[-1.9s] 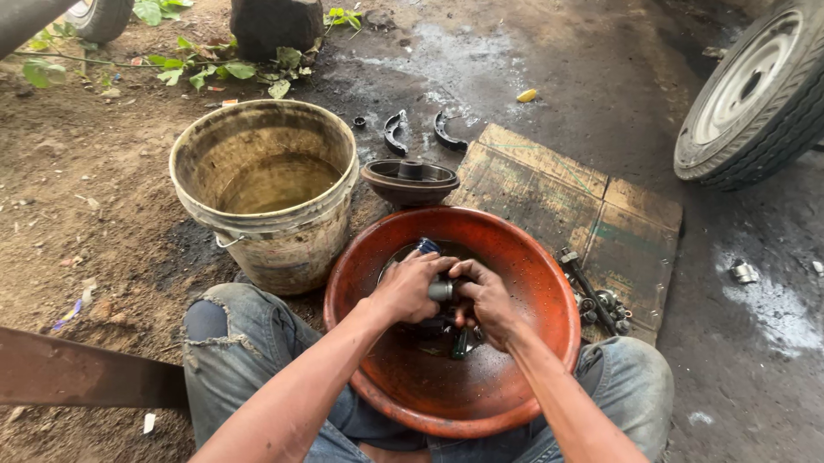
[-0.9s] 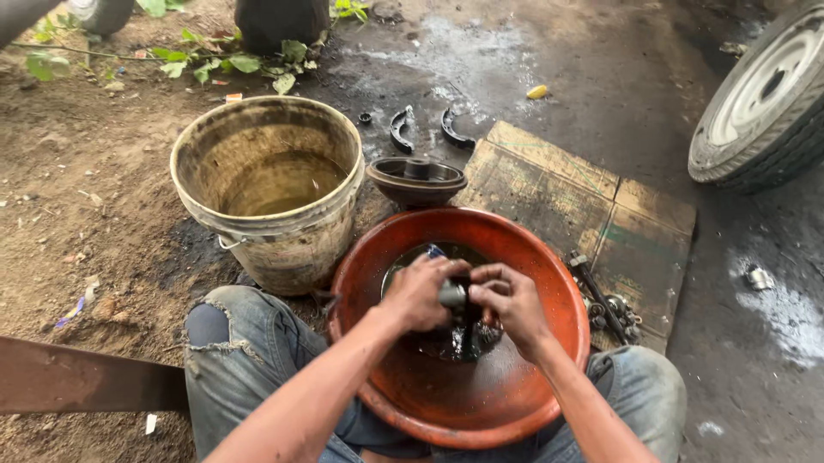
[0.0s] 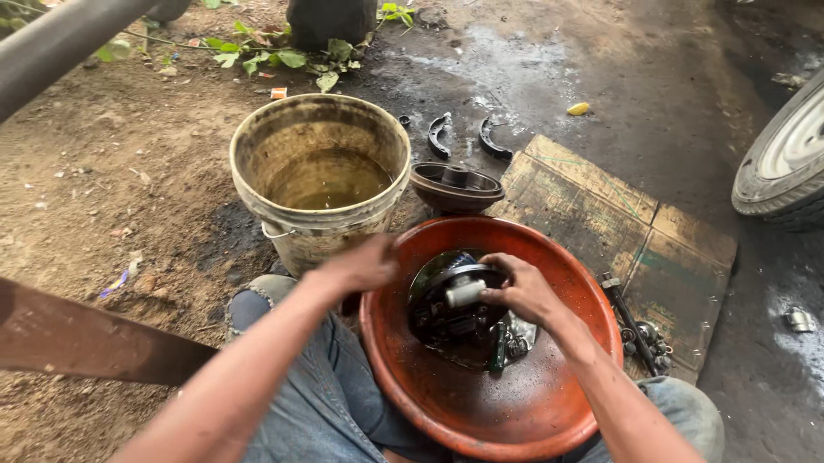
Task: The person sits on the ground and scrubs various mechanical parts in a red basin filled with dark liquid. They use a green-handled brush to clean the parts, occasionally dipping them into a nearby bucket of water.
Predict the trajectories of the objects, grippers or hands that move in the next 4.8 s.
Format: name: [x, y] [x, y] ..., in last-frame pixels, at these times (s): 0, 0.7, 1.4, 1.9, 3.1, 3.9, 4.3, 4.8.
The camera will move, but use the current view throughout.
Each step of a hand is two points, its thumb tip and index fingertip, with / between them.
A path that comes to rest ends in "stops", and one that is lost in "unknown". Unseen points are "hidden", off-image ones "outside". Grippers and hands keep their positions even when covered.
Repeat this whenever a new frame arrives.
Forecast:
black round brake backing plate with silver cylinder: [456, 306] [473, 322] [487, 315] [479, 315] [474, 314] [475, 313] [475, 316] [468, 316]
left hand: [397, 265]/[394, 255] [351, 306]/[348, 307] [507, 315]/[495, 289] [473, 329]/[474, 284] [477, 322]/[476, 282] [478, 324]/[477, 288] [479, 325]/[477, 285] [476, 326]/[477, 292]
right hand: [486, 294]/[483, 262] [502, 322]/[504, 292] [517, 317]/[516, 284] [526, 319]/[515, 301] [518, 311]/[516, 295] [520, 319]/[522, 305] [508, 310]/[509, 308] [494, 297]/[490, 289]

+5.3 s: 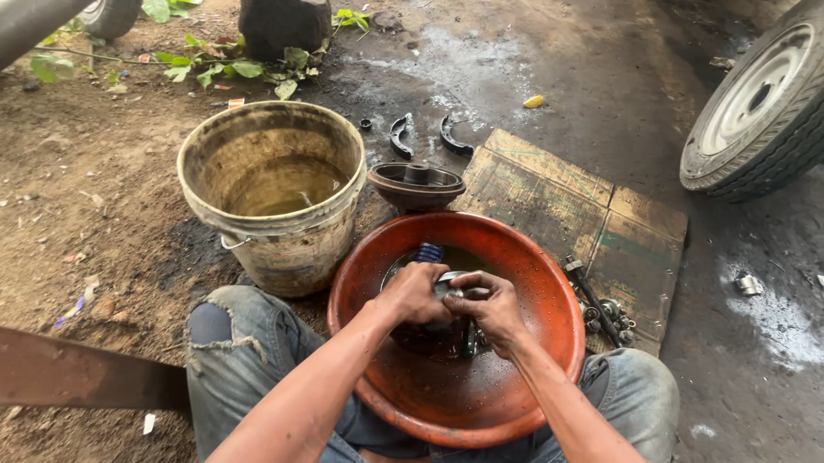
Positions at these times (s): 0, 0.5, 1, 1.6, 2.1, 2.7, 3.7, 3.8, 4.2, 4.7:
left hand: [456, 312]/[453, 284] [452, 313]/[451, 277] [451, 313]/[448, 278] [454, 311]/[450, 281] [455, 312]/[451, 279] [454, 311]/[448, 274] [453, 308]/[449, 266] [454, 308]/[449, 272] stops
right hand: [448, 300]/[452, 288] [448, 299]/[456, 287] [459, 284]/[466, 276] [448, 304]/[445, 293] [446, 297]/[451, 286] [449, 295]/[457, 282] [447, 297]/[450, 289] [446, 299]/[448, 293] [445, 300]/[445, 286] [479, 284]/[460, 291]

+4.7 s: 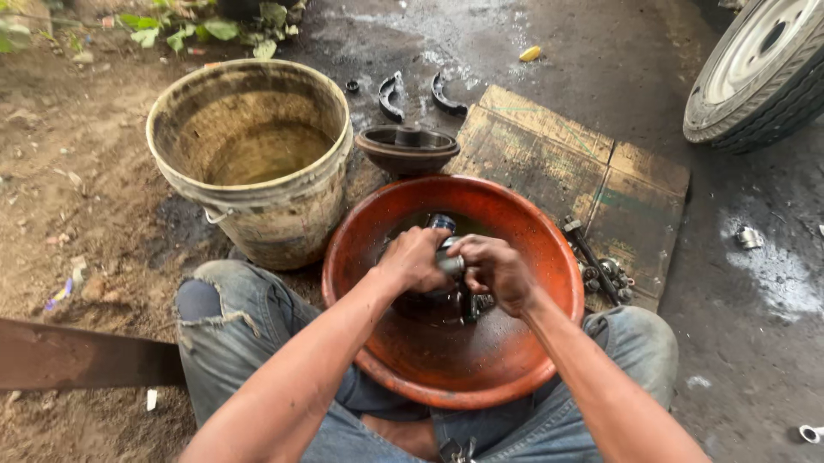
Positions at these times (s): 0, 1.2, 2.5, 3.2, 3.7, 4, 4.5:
black round brake backing plate with silver cylinder: [435, 275] [442, 276] [440, 272] [436, 272] [448, 274] stops
right hand: [479, 248]/[459, 256] [489, 217]/[472, 276] [471, 220]/[462, 250] [458, 231]/[458, 261] [470, 232]/[464, 249] [470, 230]/[467, 266] [465, 236]/[457, 255]

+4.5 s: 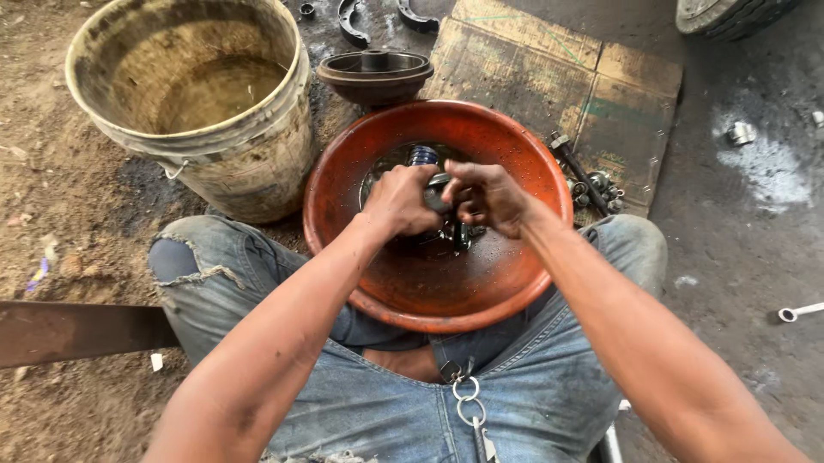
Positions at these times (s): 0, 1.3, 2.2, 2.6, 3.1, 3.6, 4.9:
black round brake backing plate with silver cylinder: [431, 206] [416, 204] [421, 214] [422, 223] [422, 233] [407, 229] [410, 242]
left hand: [434, 212]/[438, 178] [429, 214]/[431, 176] [421, 208]/[424, 179] [396, 185]/[398, 199] [374, 182]/[387, 202] [370, 190]/[381, 202] [371, 220]/[368, 221]
right hand: [440, 163]/[435, 185] [454, 143]/[457, 202] [446, 191]/[447, 223] [434, 183]/[437, 186] [448, 190]/[453, 175] [438, 201]/[443, 195] [430, 217]/[439, 221]

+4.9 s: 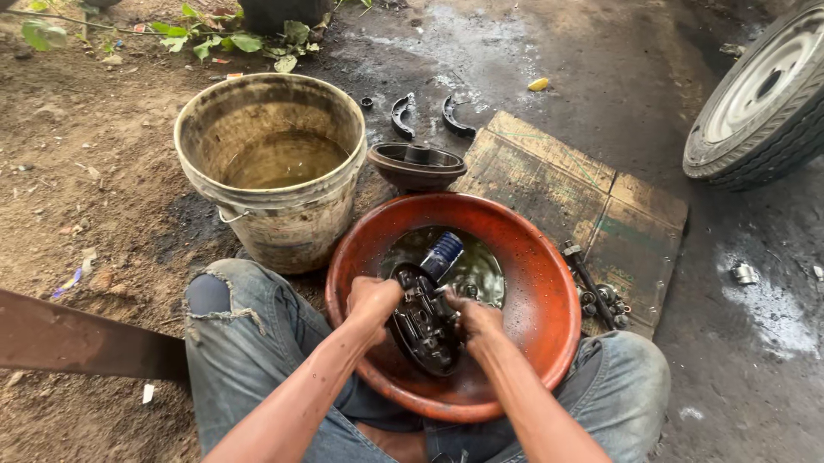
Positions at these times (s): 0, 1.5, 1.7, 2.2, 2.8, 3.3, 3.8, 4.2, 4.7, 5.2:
black round brake backing plate with silver cylinder: [425, 319] [430, 295] [436, 294] [432, 290] [430, 300] [419, 286] [424, 288] [431, 286] stops
left hand: [393, 293]/[390, 292] [435, 251]/[429, 256] [443, 252]/[438, 257] [444, 256]/[436, 256] [440, 257]/[428, 252] [423, 260]/[422, 241] [430, 264]/[427, 242] [440, 264]/[438, 243] [439, 266]/[435, 246] [448, 269]/[446, 248]
right hand: [446, 297]/[454, 303] [442, 284]/[444, 281] [447, 288]/[449, 287] [437, 294]/[441, 294] [436, 290]/[440, 293] [459, 281]/[463, 277] [449, 286]/[451, 295] [446, 319]/[447, 314] [456, 309]/[453, 303] [450, 306]/[451, 299]

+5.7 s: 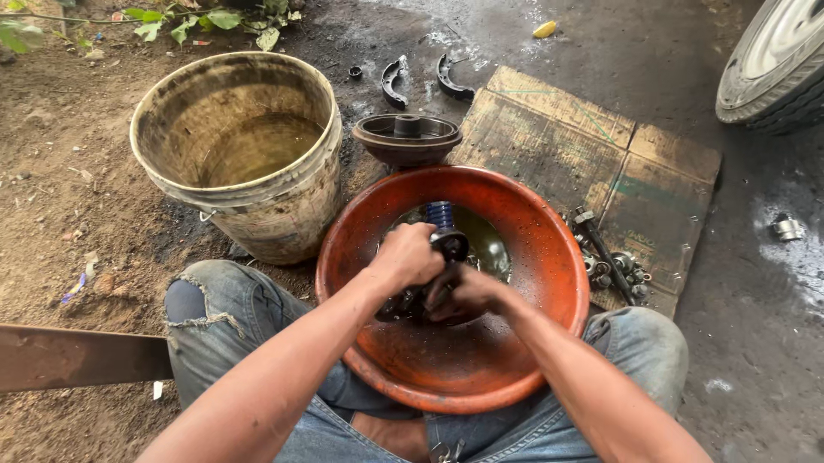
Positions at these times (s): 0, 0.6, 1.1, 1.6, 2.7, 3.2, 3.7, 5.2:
black round brake backing plate with silver cylinder: [424, 274] [421, 277] [424, 279] [416, 276] [417, 282] [399, 280] [385, 287] [396, 280]
blue ribbed plastic cup: [439, 216] [439, 216] [439, 216] [439, 216] [439, 216] [439, 216] [444, 231] [393, 219]
left hand: [432, 253]/[435, 229] [437, 261]/[441, 242] [432, 260]/[438, 241] [426, 253]/[426, 230] [423, 265]/[428, 249] [399, 259]/[400, 243] [376, 262]/[370, 244] [389, 250]/[372, 241]
right hand: [452, 305]/[440, 294] [441, 277]/[455, 297] [443, 281]/[458, 296] [436, 290]/[441, 294] [476, 275]/[470, 266] [502, 208]/[500, 200] [436, 248]/[444, 231] [414, 241]/[421, 218]

